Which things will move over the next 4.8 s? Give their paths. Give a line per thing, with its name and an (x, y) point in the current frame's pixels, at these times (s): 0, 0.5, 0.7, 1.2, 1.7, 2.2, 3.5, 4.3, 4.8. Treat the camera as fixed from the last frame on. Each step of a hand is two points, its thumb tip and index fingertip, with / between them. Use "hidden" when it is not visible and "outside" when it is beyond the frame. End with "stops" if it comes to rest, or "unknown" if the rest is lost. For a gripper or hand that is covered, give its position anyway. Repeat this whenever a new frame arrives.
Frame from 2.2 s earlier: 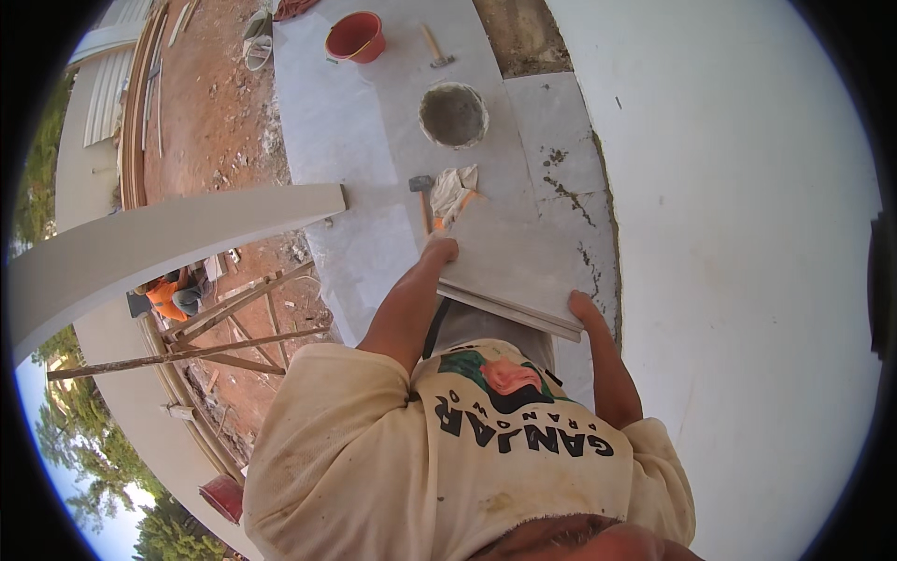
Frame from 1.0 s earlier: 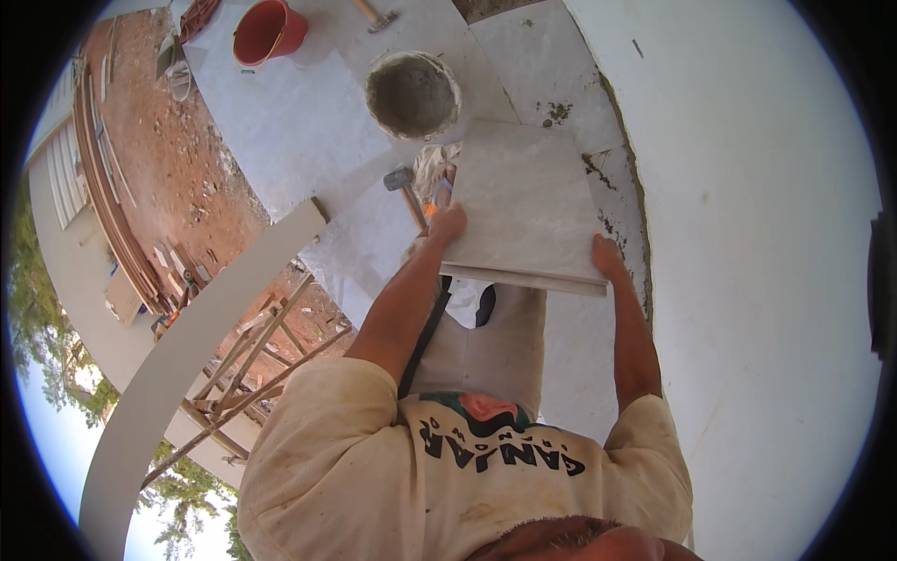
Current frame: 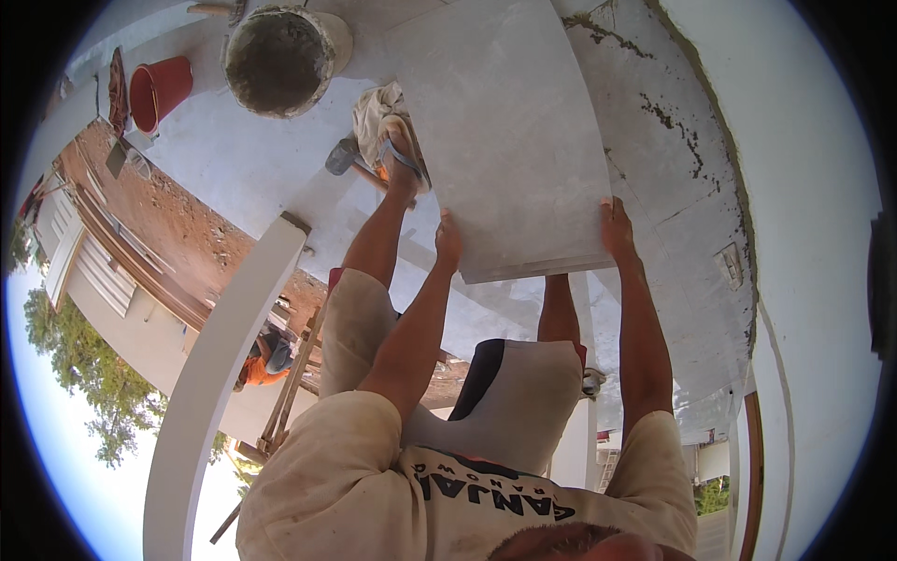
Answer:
large grey floor tile: (507, 140) (503, 131) (503, 131) (507, 120) (500, 113) (494, 113) (483, 102) (516, 318) outside
left hand: (444, 211)/(457, 216) (452, 187)/(457, 192) (455, 184)/(456, 192) (463, 183)/(460, 193) (464, 175)/(453, 179) (451, 156)/(444, 161) outside/(395, 8) (175, 183)/(210, 191) (154, 246)/(216, 182)
right hand: (607, 202)/(614, 199) (587, 183)/(601, 182) (585, 181)/(602, 181) (584, 179)/(600, 180) (582, 190)/(599, 183) (583, 191)/(603, 189) (553, 210)/(547, 211) (723, 539)/(741, 478) unknown

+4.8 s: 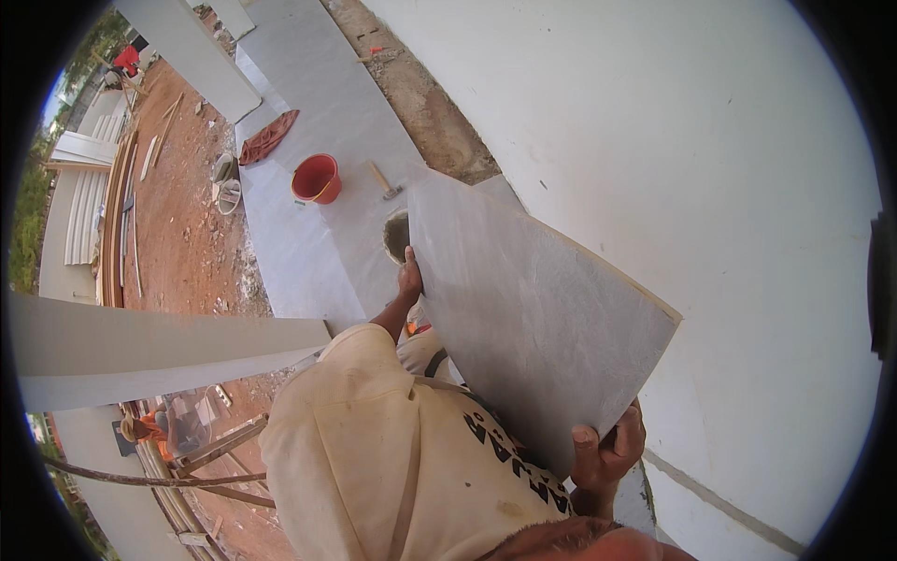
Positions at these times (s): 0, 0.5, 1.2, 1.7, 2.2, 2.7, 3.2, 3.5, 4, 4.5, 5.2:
large grey floor tile: (530, 316) (532, 376) (583, 316) (537, 319) (510, 315) (452, 325) (410, 311) (385, 281) (317, 223) (290, 208) (252, 170)
left hand: (406, 250)/(417, 259) (396, 303)/(410, 303) (371, 270)/(382, 276) (359, 277)/(345, 286) (350, 292)/(344, 300) (334, 310)/(327, 316) (299, 296)/(294, 301) (284, 279)/(281, 285) (241, 269)/(242, 280) (228, 264)/(228, 273) (205, 192)/(205, 201)
right hand: (585, 425)/(602, 399) (587, 526)/(609, 505) (728, 420)/(720, 393) (705, 282)/(688, 276) (664, 287)/(647, 287) (586, 315)/(580, 320) (541, 307)/(543, 315) (508, 263)/(510, 274) (390, 166)/(398, 178) (346, 148)/(354, 156) (301, 135)/(308, 144)

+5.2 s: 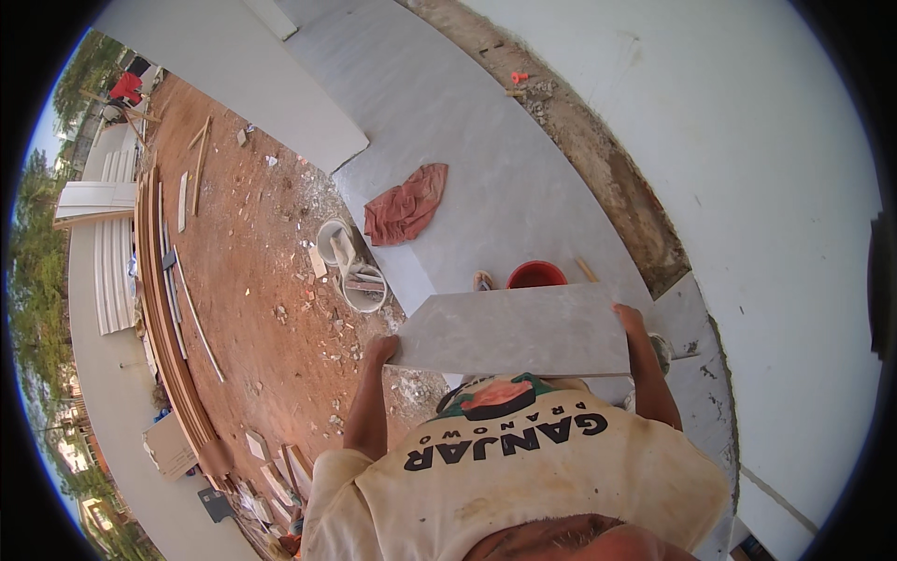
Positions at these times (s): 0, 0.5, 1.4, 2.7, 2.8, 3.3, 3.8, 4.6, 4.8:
large grey floor tile: (512, 331) (478, 243) (475, 116) (476, 13) (472, 11) (475, 16) (493, 40) (524, 96) (528, 98)
left hand: (394, 340)/(388, 344) (365, 249)/(358, 257) (385, 104)/(374, 112) (395, 27)/(384, 37) (391, 24)/(380, 34) (391, 14)/(378, 22) (438, 19)/(426, 24) (489, 64)/(483, 68) (490, 67)/(485, 70)
right hand: (612, 306)/(612, 311) (583, 222)/(582, 231) (573, 125)/(575, 139) outside/(537, 4) outside/(534, 3) (538, 12)/(538, 20) (563, 62)/(559, 71) (570, 126)/(572, 138) (573, 128)/(575, 139)

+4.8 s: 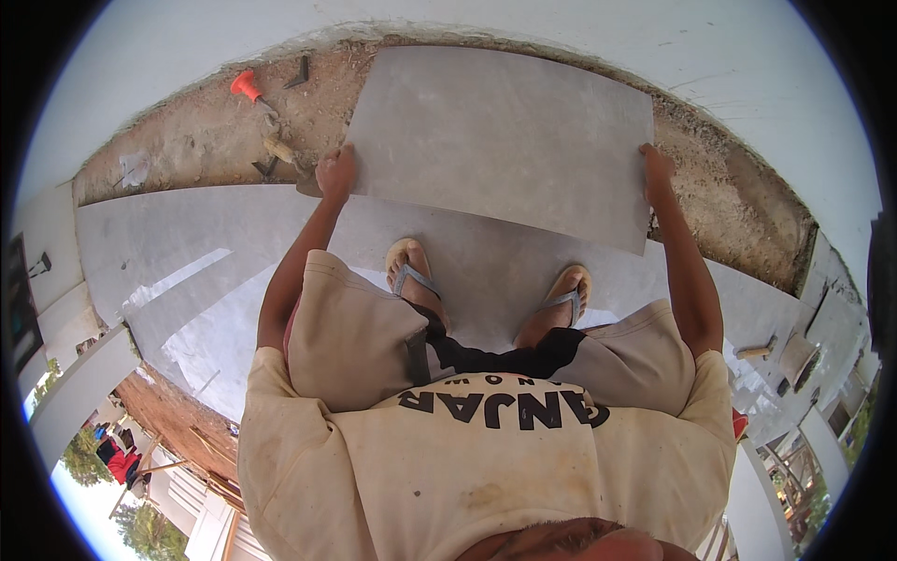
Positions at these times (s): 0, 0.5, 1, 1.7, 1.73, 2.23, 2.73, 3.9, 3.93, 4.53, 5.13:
left hand: (350, 144)/(347, 155) (357, 140)/(355, 150) (364, 146)/(362, 149) (371, 137)/(374, 142) (372, 137)/(373, 141) (378, 123)/(373, 127) (374, 122)/(370, 131) (362, 122)/(355, 126) (360, 122)/(352, 126) (364, 121)/(361, 126) (368, 123)/(361, 128)
right hand: (644, 146)/(649, 157) (639, 140)/(639, 146) (637, 136)/(636, 141) (635, 136)/(639, 141) (634, 137)/(639, 142) (632, 141)/(637, 153) (628, 142)/(633, 154) stops

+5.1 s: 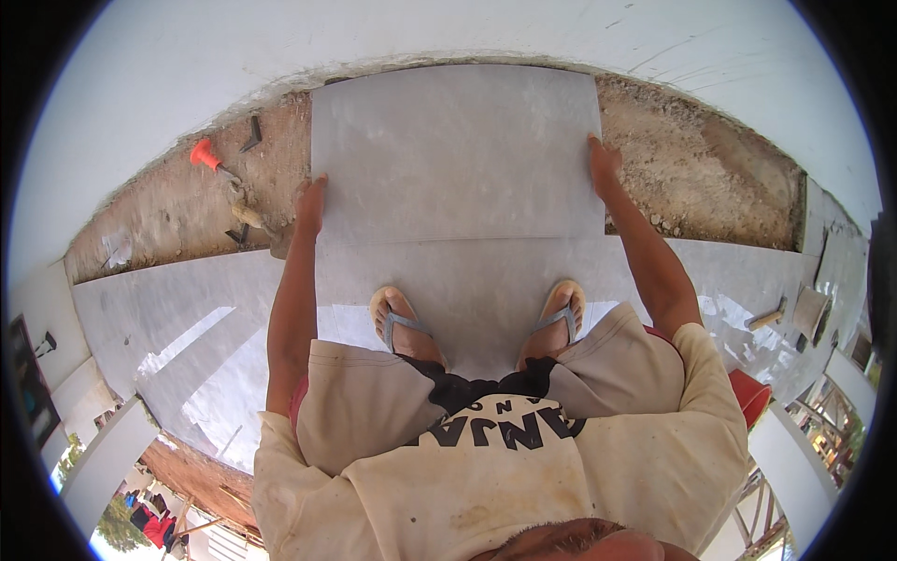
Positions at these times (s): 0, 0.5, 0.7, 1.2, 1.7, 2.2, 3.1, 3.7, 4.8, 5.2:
large grey floor tile: (457, 154) (488, 169) (499, 176) (569, 213) (658, 274) (658, 313) (646, 304) (672, 297) (678, 278) (678, 278)
wooden-handled metal hammer: (765, 318) (765, 318) (765, 318) (765, 318) (765, 318) (765, 318) (765, 318) (765, 318) (762, 306) (785, 306)
left hand: (324, 177)/(320, 182) (348, 184)/(347, 185) (361, 185)/(362, 188) (446, 202)/(439, 190) (619, 207)/(611, 193) (660, 239)/(651, 216) (649, 233)/(645, 206) (641, 227)/(632, 204) (519, 160)/(511, 138) (301, 156)/(288, 153)
right hand: (589, 134)/(595, 146) (624, 159)/(626, 166) (634, 172)/(634, 179) (690, 253)/(684, 255) (690, 370)/(680, 370) (650, 411)/(639, 407) (645, 404)/(636, 403) (728, 327)/(733, 340) (753, 308)/(753, 308) (779, 286)/(774, 287)

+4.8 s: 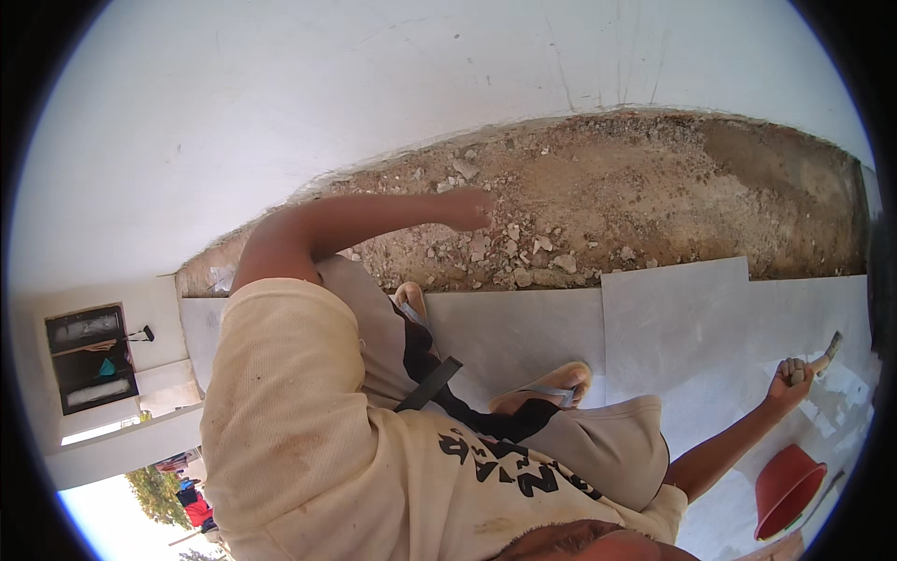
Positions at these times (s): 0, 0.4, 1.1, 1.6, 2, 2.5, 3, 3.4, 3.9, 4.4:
wooden-handled metal hammer: (817, 365) (808, 361) (673, 245) (657, 229) (621, 211) (643, 222) (630, 198) (652, 204) (676, 234) (693, 235)
chisel with orange hand guard: (291, 224) (291, 224) (311, 219) (296, 221) (419, 178) (589, 210) (591, 184) (604, 164) (618, 159) (626, 151)
left hand: (495, 223)/(497, 203) (352, 226)/(345, 223) (324, 225)/(322, 231) (318, 233)/(316, 224) (432, 216)/(444, 195) (564, 207)/(585, 196) (587, 180)/(585, 169) (604, 159)/(606, 162) (614, 152)/(616, 152) (621, 141)/(625, 143)
right hand: (805, 369)/(805, 368) (799, 331)/(794, 333) (659, 224)/(672, 223) (651, 209)/(661, 207) (608, 211)/(619, 211) (614, 220)/(631, 215) (609, 196)/(618, 199) (644, 192)/(645, 198) (673, 221)/(673, 229) (696, 226)/(693, 231)

